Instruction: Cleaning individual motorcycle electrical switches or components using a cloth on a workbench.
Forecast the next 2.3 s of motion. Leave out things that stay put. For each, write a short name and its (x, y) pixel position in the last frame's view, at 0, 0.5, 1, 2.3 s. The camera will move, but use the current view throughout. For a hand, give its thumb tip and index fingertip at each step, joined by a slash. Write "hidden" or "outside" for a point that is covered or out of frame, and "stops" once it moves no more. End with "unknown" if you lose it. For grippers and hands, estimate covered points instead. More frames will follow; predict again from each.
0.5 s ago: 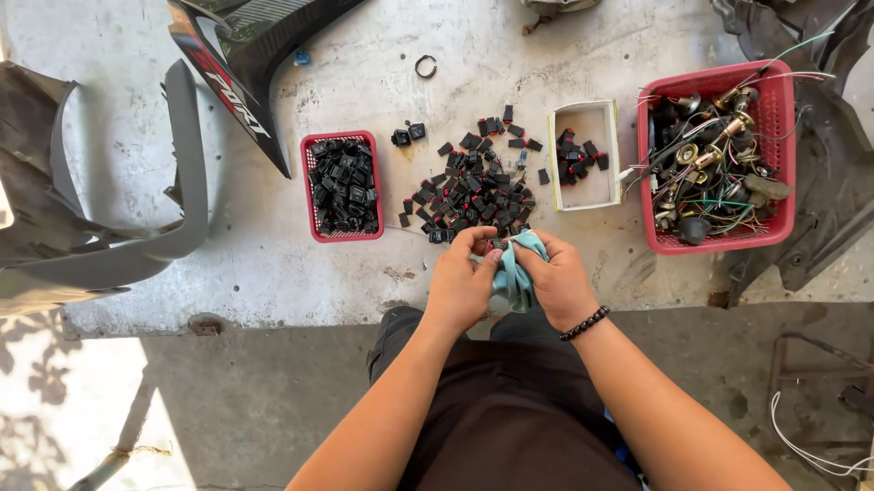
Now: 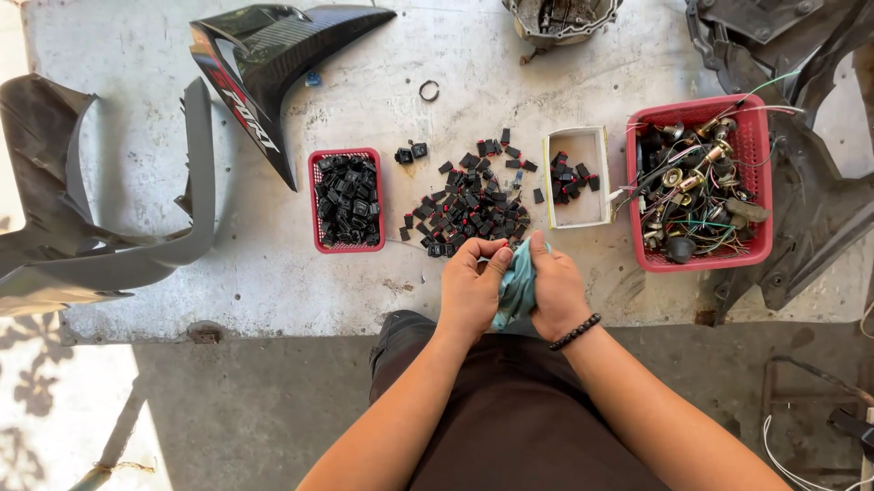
light blue cloth: (516, 282) (521, 275) (534, 293) (526, 294)
left hand: (506, 248)/(507, 245) (507, 249)/(511, 248) (494, 249)/(499, 237) (516, 268)/(515, 257)
right hand: (543, 232)/(528, 268) (520, 259)/(516, 253) (572, 244)/(539, 245) (530, 273)/(539, 300)

